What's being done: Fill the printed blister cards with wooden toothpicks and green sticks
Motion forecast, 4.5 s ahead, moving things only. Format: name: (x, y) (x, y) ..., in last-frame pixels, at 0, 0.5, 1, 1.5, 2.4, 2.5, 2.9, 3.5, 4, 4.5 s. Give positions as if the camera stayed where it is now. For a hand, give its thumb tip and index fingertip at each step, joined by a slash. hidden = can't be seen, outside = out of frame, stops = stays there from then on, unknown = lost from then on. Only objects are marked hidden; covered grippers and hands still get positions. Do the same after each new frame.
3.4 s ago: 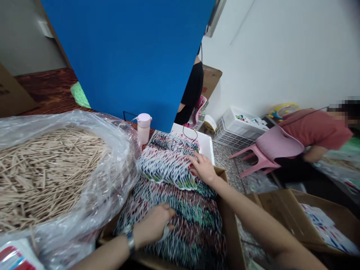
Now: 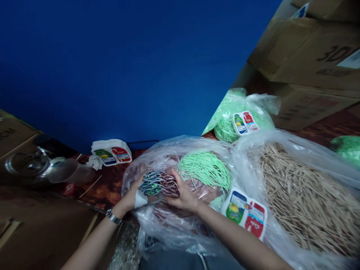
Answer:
bundle of filled blister cards: (159, 184) (177, 214) (182, 215) (181, 209) (176, 211) (176, 211) (175, 210) (175, 211) (175, 211) (175, 207)
left hand: (154, 198)/(151, 170) (168, 224)/(160, 186) (174, 232)/(168, 187) (176, 225)/(171, 187) (175, 221)/(173, 190) (175, 220)/(173, 189) (175, 222)/(173, 189) (177, 221)/(177, 194) (175, 220)/(175, 193) (173, 219)/(176, 194)
right hand: (166, 203)/(172, 169) (186, 231)/(191, 191) (192, 234)/(201, 193) (196, 240)/(184, 210) (188, 226)/(181, 216) (187, 224)/(182, 216) (184, 220)/(172, 208) (176, 223)/(173, 207) (181, 223)/(170, 218) (176, 221)/(170, 212)

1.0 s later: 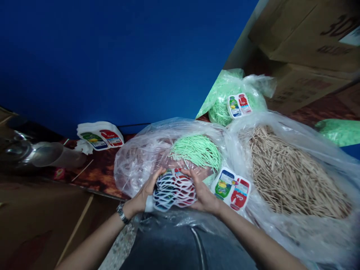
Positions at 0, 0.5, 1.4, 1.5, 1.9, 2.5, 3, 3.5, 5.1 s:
bundle of filled blister cards: (174, 190) (173, 184) (168, 187) (168, 187) (167, 186) (167, 187) (168, 187) (167, 184) (178, 185)
left hand: (166, 205)/(161, 167) (168, 199)/(164, 166) (167, 195)/(166, 169) (167, 195)/(166, 169) (168, 196)/(165, 168) (169, 195)/(170, 172) (168, 195)/(168, 172) (166, 194)/(169, 172) (169, 197)/(170, 176)
right hand: (183, 205)/(192, 170) (186, 209)/(175, 185) (179, 198)/(173, 190) (178, 197)/(173, 190) (176, 193)/(164, 184) (168, 196)/(165, 184) (173, 196)/(162, 193) (168, 195)/(163, 187) (191, 203)/(189, 185)

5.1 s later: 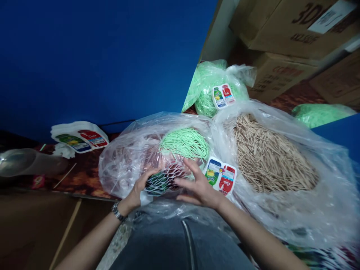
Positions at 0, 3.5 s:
left hand: (159, 193)/(159, 171) (199, 187)/(193, 184)
right hand: (179, 195)/(175, 178) (224, 170)/(220, 166)

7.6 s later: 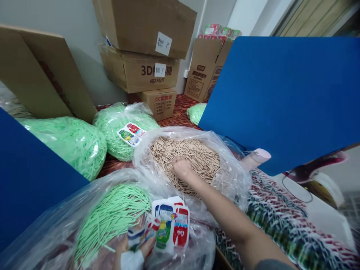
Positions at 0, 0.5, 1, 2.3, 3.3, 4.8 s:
printed blister card: hidden hidden (153, 218) (165, 191) (141, 251) (132, 249)
small bunch of wooden toothpicks: hidden (176, 161) (183, 168) hidden hidden hidden
right hand: (173, 167)/(174, 165) (173, 165)/(173, 165) (181, 162)/(178, 166) (161, 191)/(161, 182) (139, 211)/(137, 206) (130, 208)/(127, 208)

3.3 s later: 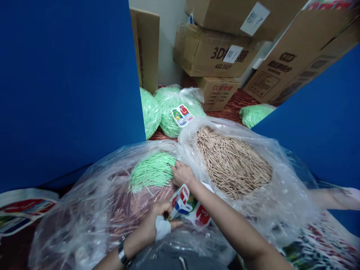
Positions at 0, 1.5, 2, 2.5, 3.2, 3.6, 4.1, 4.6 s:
printed blister card: (179, 202) (171, 196) (177, 205) (174, 196) (151, 177) (152, 179) (157, 184) (164, 180)
small bunch of green sticks: hidden (178, 171) (172, 179) (179, 165) (186, 168) (172, 184) (174, 185) (194, 159)
left hand: (182, 222)/(166, 220) (173, 215)/(164, 216) (180, 228)/(172, 227) (176, 216)/(170, 216) (158, 190)/(155, 189) (159, 191)/(153, 192) (160, 196)/(154, 198) (161, 195)/(155, 201)
right hand: (174, 177)/(173, 173) (177, 168)/(172, 168) (173, 176)/(172, 176) (177, 168)/(176, 171) (180, 165)/(178, 168) (173, 178)/(173, 176) (174, 180)/(173, 177) (190, 157)/(186, 156)

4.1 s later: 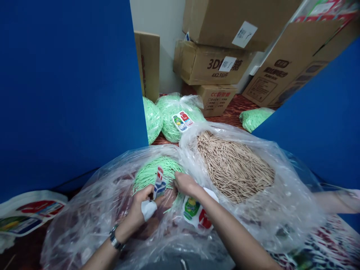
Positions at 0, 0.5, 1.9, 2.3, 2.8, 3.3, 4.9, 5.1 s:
printed blister card: (159, 184) (166, 180) (166, 176) (159, 184) (125, 172) (126, 169) (143, 165) (143, 165)
printed blister card: hidden hidden hidden hidden (199, 206) (201, 202) (199, 198) (200, 198)
small bunch of green sticks: (175, 187) (193, 160) hidden hidden hidden hidden hidden hidden
left hand: (162, 196)/(156, 199) (163, 195)/(157, 201) (163, 189)/(161, 192) (160, 188)/(157, 181) (123, 175)/(119, 172) (125, 172)/(109, 164) (210, 210)/(204, 207) (212, 212)/(205, 209)
right hand: (176, 182)/(175, 180) (189, 157)/(186, 158) (172, 169)/(171, 166) (169, 178)/(172, 178) (201, 191)/(203, 185) (211, 189)/(211, 188) (264, 177)/(259, 176) (263, 175)/(258, 175)

